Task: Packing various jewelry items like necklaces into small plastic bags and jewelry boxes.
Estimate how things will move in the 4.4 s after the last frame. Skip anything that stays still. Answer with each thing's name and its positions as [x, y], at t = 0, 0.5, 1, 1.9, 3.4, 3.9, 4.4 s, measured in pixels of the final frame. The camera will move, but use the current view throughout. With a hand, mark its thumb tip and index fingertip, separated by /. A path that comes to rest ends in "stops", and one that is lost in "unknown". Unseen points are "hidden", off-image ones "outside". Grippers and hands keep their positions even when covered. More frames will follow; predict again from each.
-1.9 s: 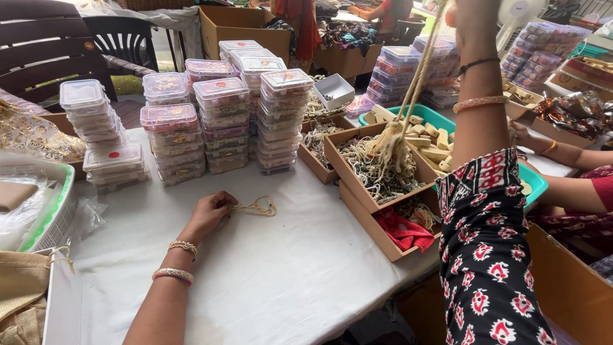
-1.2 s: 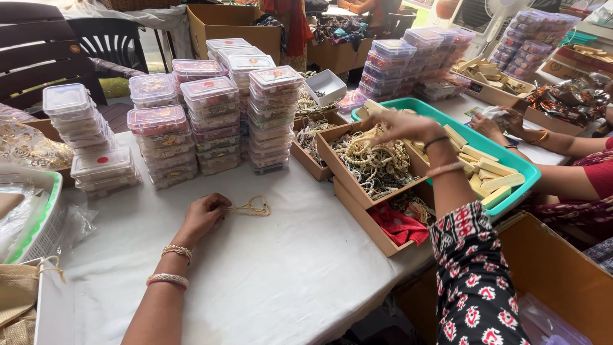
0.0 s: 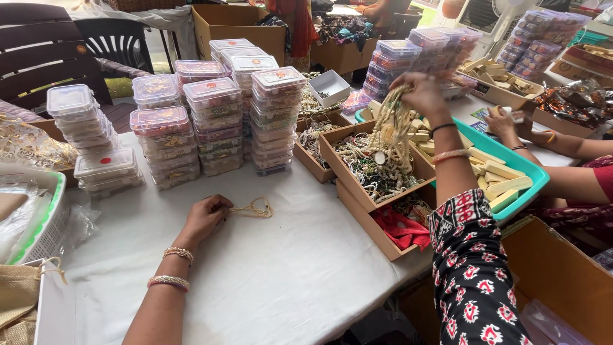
cream bead necklace with pendant: hidden hidden hidden [418, 101] [277, 126] [249, 166] [245, 172]
tangled bunch of cream bead strands: [391, 129] [376, 144] stops
left hand: [227, 208]/[231, 206] [226, 209]/[231, 207] [226, 209]/[230, 206] [226, 208]/[230, 205] [222, 181]/[228, 177] [217, 201]/[227, 200] [170, 212]/[175, 212]
right hand: [400, 95]/[392, 86] [374, 164]/[368, 156] [372, 165]/[368, 160] [427, 79]/[426, 79] [333, 2]/[315, 12] [261, 119]/[257, 121] [272, 131]/[266, 130]

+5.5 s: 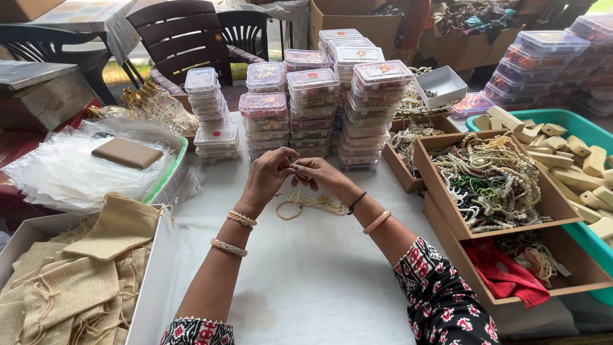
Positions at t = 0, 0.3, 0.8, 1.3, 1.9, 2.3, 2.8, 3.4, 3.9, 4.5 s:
cream bead necklace with pendant: [296, 172] [295, 172] [297, 171] [296, 170] [303, 167] [320, 159] [307, 175] [282, 165] [287, 170] [289, 172]
left hand: [296, 170]/[296, 155] [298, 173]/[298, 155] [293, 166]/[279, 136] [295, 166]/[282, 133] [312, 176]/[305, 162] [308, 195]/[309, 193] [298, 177]/[305, 176] [284, 158]/[285, 153] [283, 168]/[286, 165] [295, 179]/[293, 170]
right hand: [295, 165]/[290, 175] [297, 167]/[294, 177] [297, 165]/[292, 169] [297, 161]/[292, 162] [302, 154]/[297, 160] [339, 122]/[329, 115] [319, 152]/[313, 148] [285, 184]/[287, 178] [290, 169]/[298, 160] [295, 169]/[301, 161]

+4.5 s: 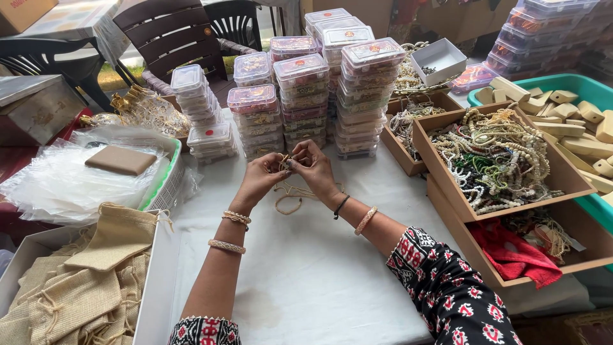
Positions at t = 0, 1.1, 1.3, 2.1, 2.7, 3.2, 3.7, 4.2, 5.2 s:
cream bead necklace with pendant: [284, 164] [283, 169] [284, 167] [298, 142] [304, 176] stops
thin beige bead necklace: [297, 196] [297, 196] [297, 196] [353, 186] [369, 184] stops
small clear plastic bag: hidden hidden hidden hidden hidden hidden hidden [188, 177] [274, 186]
left hand: [291, 170]/[289, 161] [279, 169]/[276, 162] [283, 167]/[278, 156] [355, 186]/[351, 181] [197, 185]/[197, 183] [183, 191]/[183, 191] [179, 191]/[173, 189] [180, 188]/[176, 184] [270, 186]/[269, 183]
right hand: [291, 159]/[296, 151] [287, 167]/[278, 164] [290, 164]/[281, 162] [304, 140]/[296, 136] [304, 175]/[298, 175] [305, 175]/[298, 174] [306, 174]/[300, 173] [307, 174]/[300, 173] [305, 173]/[297, 168]

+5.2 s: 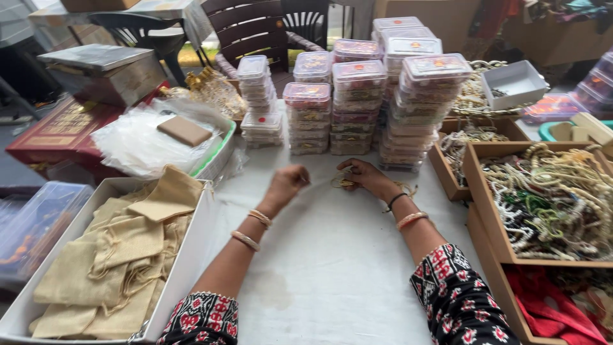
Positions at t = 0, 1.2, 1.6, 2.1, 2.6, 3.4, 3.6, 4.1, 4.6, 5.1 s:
cream bead necklace with pendant: [344, 182] [326, 185] [325, 186] [326, 186] stops
clear zip plastic bag: hidden hidden hidden hidden hidden hidden hidden hidden [127, 125] [102, 124]
left hand: [308, 181]/[307, 179] [220, 107]/[221, 101] [151, 137]/[147, 132] [138, 121]/[135, 121] [124, 110]/[124, 113] [125, 132]/[117, 121] [129, 132]/[133, 123] [125, 134]/[125, 128] [117, 116]/[112, 125] [86, 114]/[84, 116]
right hand: [343, 175]/[337, 170] [328, 180]/[323, 182] [327, 181]/[321, 182] [329, 182]/[322, 182] stops

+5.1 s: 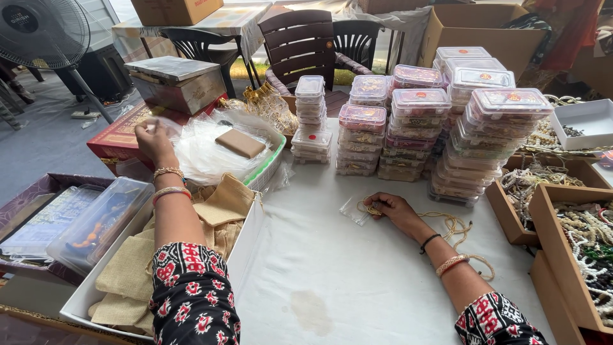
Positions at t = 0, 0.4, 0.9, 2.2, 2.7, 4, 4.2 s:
cream bead necklace with pendant: [370, 209] [369, 208] [384, 192] [397, 196] [396, 198] hidden hidden
clear zip plastic bag: [165, 129] [161, 105] [338, 144] [383, 203] [382, 212] [385, 209] [389, 206]
left hand: [153, 119]/[151, 121] [150, 98]/[148, 96] [336, 134]/[342, 127] [379, 183]/[381, 175] [383, 196]/[385, 188] [380, 191]/[392, 189] [385, 191]/[388, 191]
right hand: [373, 204]/[365, 205] [374, 203]/[365, 204] [385, 189]/[379, 186] [394, 189]/[390, 191] [393, 192]/[391, 193] [396, 196]/[393, 195] [399, 194]/[395, 195]

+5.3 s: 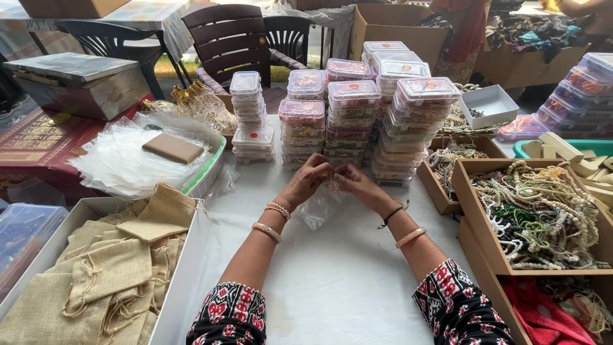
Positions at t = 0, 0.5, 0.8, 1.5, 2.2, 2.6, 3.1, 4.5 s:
cream bead necklace with pendant: [332, 185] [330, 194] [331, 195] [330, 186] [331, 180] [334, 174] [331, 170] [328, 183]
clear zip plastic bag: [321, 203] [326, 189] [331, 183] [327, 178] [331, 179] [334, 175] [331, 170] [327, 182]
left hand: [324, 177]/[331, 172] [325, 168]/[325, 163] [328, 164]/[321, 148] [312, 163]/[313, 160] [316, 173]/[315, 166] [322, 163]/[318, 162] [309, 168]/[314, 162] [146, 247]/[140, 228]
right hand: [338, 173]/[334, 173] [339, 171]/[342, 159] [340, 175]/[337, 161] [342, 174]/[338, 167] [343, 178]/[342, 167] [347, 167]/[345, 165] [350, 174]/[347, 169] [336, 183]/[334, 180]

